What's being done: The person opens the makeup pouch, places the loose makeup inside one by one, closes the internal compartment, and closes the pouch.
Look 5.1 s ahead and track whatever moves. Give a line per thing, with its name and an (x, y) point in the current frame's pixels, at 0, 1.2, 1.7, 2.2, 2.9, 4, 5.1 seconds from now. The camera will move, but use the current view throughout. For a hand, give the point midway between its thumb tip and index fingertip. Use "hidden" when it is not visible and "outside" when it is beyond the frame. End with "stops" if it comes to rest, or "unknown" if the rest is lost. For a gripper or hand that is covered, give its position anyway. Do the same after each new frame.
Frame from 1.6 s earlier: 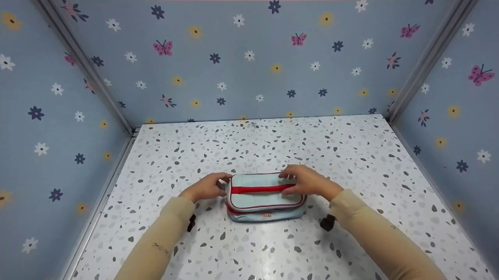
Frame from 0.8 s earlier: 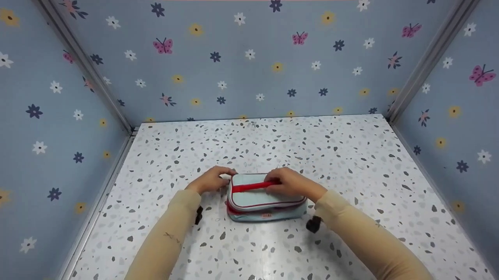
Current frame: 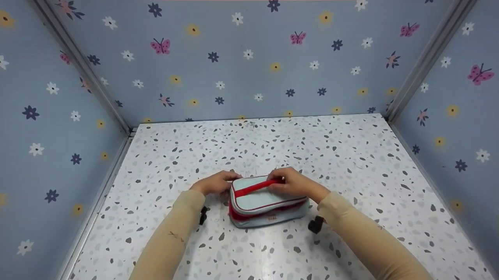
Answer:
light blue makeup pouch with red handle: (268, 201) (268, 201) (269, 201) (268, 195) (268, 194) stops
left hand: (235, 180) (227, 184) (227, 183) (226, 178) (225, 178) (217, 193) (220, 188)
right hand: (262, 184) (257, 190) (252, 201) (248, 191) (244, 192) (243, 190) (244, 177)

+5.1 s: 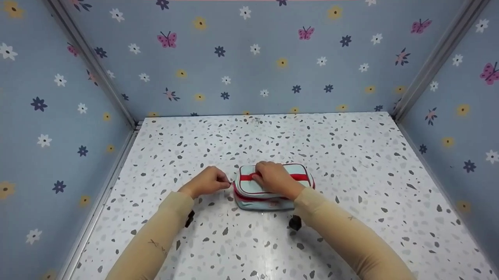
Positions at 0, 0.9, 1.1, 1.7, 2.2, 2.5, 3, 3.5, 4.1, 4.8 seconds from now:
left hand: (224, 183) (241, 203) (242, 205) (237, 197) (245, 176) (248, 177) (250, 177) (250, 179) (246, 178) (245, 178)
right hand: (249, 172) (249, 173) (249, 174) (254, 180) (255, 196) (253, 208) (246, 211) (247, 207) (253, 209) (258, 206)

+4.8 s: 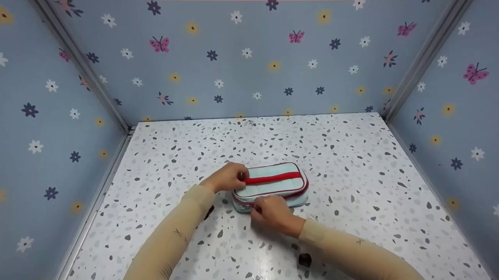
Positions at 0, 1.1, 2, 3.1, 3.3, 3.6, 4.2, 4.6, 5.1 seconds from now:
left hand: (239, 180) (240, 180) (239, 180) (238, 182) (236, 182) (238, 180) (253, 182) (252, 188) (249, 189)
right hand: (252, 207) (269, 203) (292, 195) (308, 174) (305, 175) (303, 182) (303, 190) (306, 188) (305, 179)

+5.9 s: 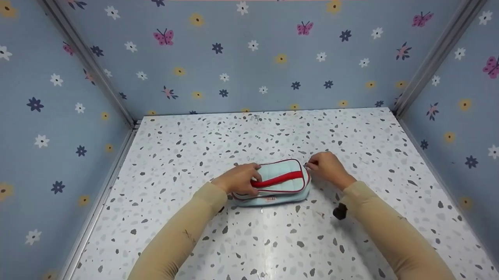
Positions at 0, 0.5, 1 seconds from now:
right hand: (301, 163) (295, 156) (288, 152)

